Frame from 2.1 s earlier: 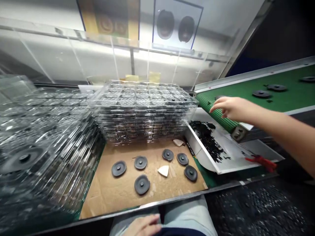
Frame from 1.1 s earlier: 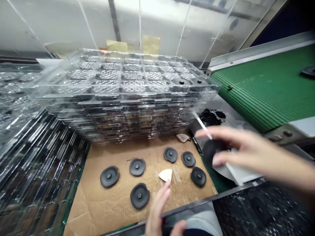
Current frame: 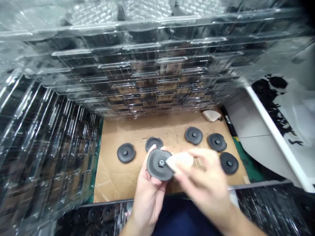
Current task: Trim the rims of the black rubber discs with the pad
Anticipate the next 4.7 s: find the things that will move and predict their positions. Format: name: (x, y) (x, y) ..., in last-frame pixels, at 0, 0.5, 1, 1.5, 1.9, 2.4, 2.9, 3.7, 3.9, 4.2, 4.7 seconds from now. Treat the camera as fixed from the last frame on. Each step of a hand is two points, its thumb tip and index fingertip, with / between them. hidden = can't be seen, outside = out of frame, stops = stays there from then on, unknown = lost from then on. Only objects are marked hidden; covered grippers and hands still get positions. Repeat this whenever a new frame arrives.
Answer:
black rubber disc: (160, 165) (161, 172) (163, 195) (170, 208) (187, 215) (186, 214) (173, 208) (171, 207) (176, 206) (172, 190) (177, 184)
white triangular pad: (180, 161) (180, 161) (185, 178) (187, 193) (192, 176) (192, 204) (185, 193) (172, 172) (179, 189) (197, 172) (202, 175)
left hand: (160, 173)/(153, 150) (163, 183)/(153, 153) (159, 202)/(162, 165) (165, 223)/(167, 167) (178, 231)/(178, 172) outside/(172, 171) (184, 222)/(156, 172) (183, 223)/(159, 170) outside/(163, 173) (169, 202)/(159, 162) (162, 185)/(165, 156)
right hand: (183, 173)/(176, 163) (183, 181)/(172, 173) (188, 186)/(173, 186) (195, 197)/(178, 191) (205, 198)/(189, 197) (208, 206)/(192, 202) (201, 209)/(186, 200) (190, 215)/(171, 200) (192, 214)/(174, 202) (201, 186)/(192, 177) (205, 171)/(196, 170)

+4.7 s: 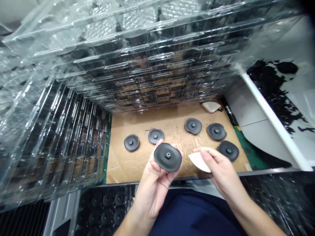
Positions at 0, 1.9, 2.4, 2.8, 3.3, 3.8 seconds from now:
black rubber disc: (168, 157) (177, 182) (178, 178) (167, 170) (154, 158) (161, 165)
white triangular pad: (200, 161) hidden hidden (160, 151) (185, 160) (164, 186)
left hand: (155, 157)/(161, 140) (177, 180)/(184, 163) (176, 178)/(178, 157) (170, 177)/(165, 153) (144, 166)/(147, 142) (166, 171)/(162, 150)
right hand: (197, 151)/(191, 153) (188, 159)/(181, 158) (188, 165)/(168, 165) (179, 161)/(162, 158) (185, 158)/(178, 154) (162, 175)/(149, 177)

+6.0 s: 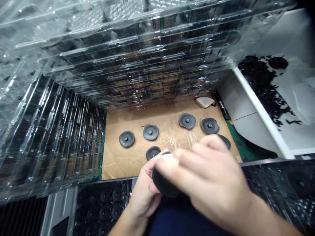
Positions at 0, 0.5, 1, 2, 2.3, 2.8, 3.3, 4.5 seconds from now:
black rubber disc: hidden hidden (156, 165) (163, 168) (169, 172) (180, 180) (184, 198) (164, 158)
white triangular pad: (167, 158) (168, 156) (151, 148) (162, 172) (178, 196) (199, 185) (165, 180) (187, 148)
right hand: (175, 164)/(160, 166) (175, 157)/(157, 162) (168, 151)/(151, 154) (162, 171)/(150, 174) (168, 182)/(156, 189) (203, 179)/(188, 183) (186, 174)/(168, 177) (186, 149)/(178, 144)

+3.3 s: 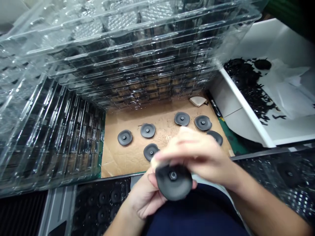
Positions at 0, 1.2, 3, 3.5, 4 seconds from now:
black rubber disc: (174, 180) (159, 151) (158, 160) (158, 162) (157, 163)
white triangular pad: (157, 162) (181, 141) hidden (162, 147) hidden
left hand: (164, 176)/(178, 163) (155, 149)/(157, 139) (154, 164)/(162, 144) unknown
right hand: (174, 155)/(160, 160) (179, 142)/(172, 138) (178, 146)/(172, 144) (167, 148)/(151, 155) (162, 151)/(147, 157)

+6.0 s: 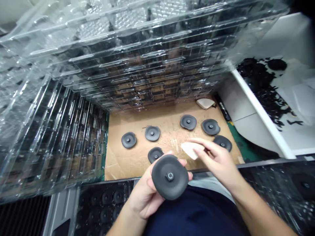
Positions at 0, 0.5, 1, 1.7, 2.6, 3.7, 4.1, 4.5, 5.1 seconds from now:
black rubber disc: (170, 177) (168, 168) (168, 166) (167, 159) hidden (171, 178) (152, 158) (153, 163) (173, 177)
white triangular pad: (191, 149) (160, 168) (166, 159) (173, 145) (166, 191) (176, 162) (178, 158) (174, 144) (176, 143)
left hand: (164, 182)/(174, 156) (165, 168)/(167, 149) (168, 167)/(167, 145) (162, 157)/(164, 144) unknown
right hand: (193, 150)/(186, 144) (194, 171)/(170, 172) (188, 161)/(168, 159) (184, 148)/(174, 137) (173, 189)/(159, 198) (181, 168)/(158, 173) (181, 153)/(175, 151) (177, 141)/(172, 138) (187, 182)/(181, 171)

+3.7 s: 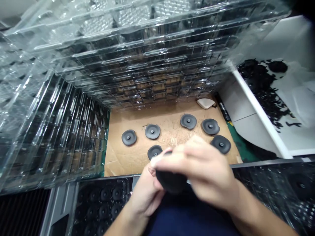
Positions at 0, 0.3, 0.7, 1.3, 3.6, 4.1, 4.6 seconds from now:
black rubber disc: (171, 174) (153, 155) (154, 160) (173, 173) hidden hidden hidden
white triangular pad: (176, 160) (177, 157) (174, 143) (176, 142) stops
left hand: (172, 170)/(171, 151) (144, 155)/(153, 146) (141, 163)/(152, 144) (183, 192)/(146, 147) unknown
right hand: (181, 163)/(158, 169) (180, 152)/(174, 150) (177, 140)/(172, 137) (187, 179)/(181, 168) outside outside (178, 195)/(178, 154)

